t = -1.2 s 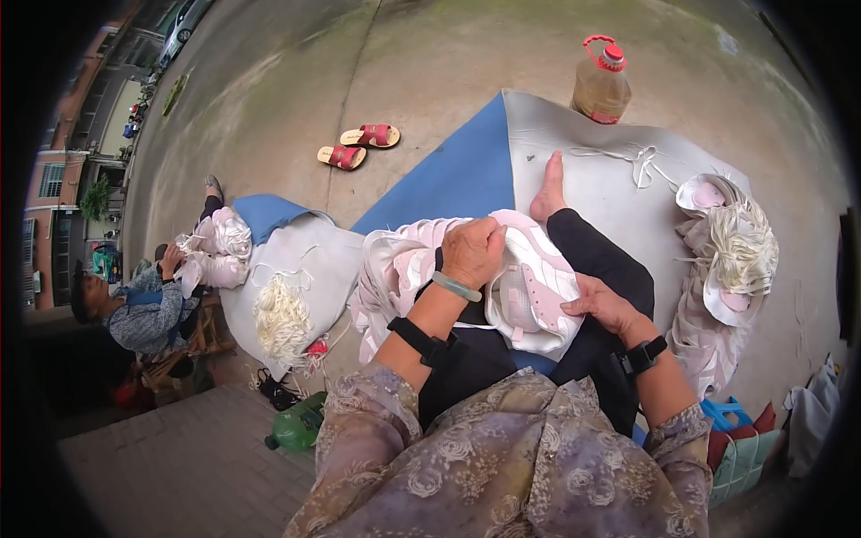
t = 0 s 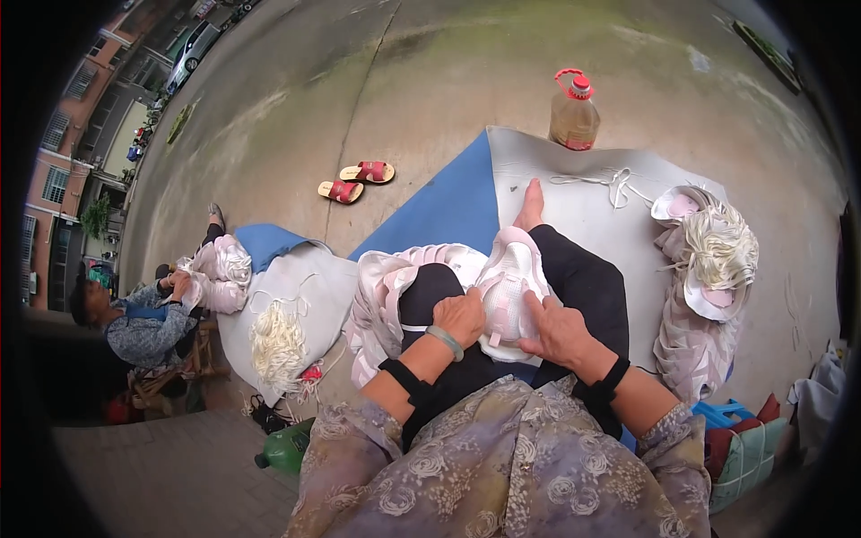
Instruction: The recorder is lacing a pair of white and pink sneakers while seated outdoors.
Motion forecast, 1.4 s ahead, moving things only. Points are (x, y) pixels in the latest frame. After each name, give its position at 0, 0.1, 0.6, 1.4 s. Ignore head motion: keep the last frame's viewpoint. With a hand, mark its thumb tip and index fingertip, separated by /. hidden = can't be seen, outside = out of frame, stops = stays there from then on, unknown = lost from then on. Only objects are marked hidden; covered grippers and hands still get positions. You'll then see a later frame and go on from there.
left hand: (481, 307)/(470, 303) (480, 306)/(467, 303) (502, 316)/(492, 306) (484, 318)/(478, 305)
right hand: (523, 338)/(535, 297) (528, 333)/(537, 299) (532, 329)/(542, 311) (541, 314)/(549, 308)

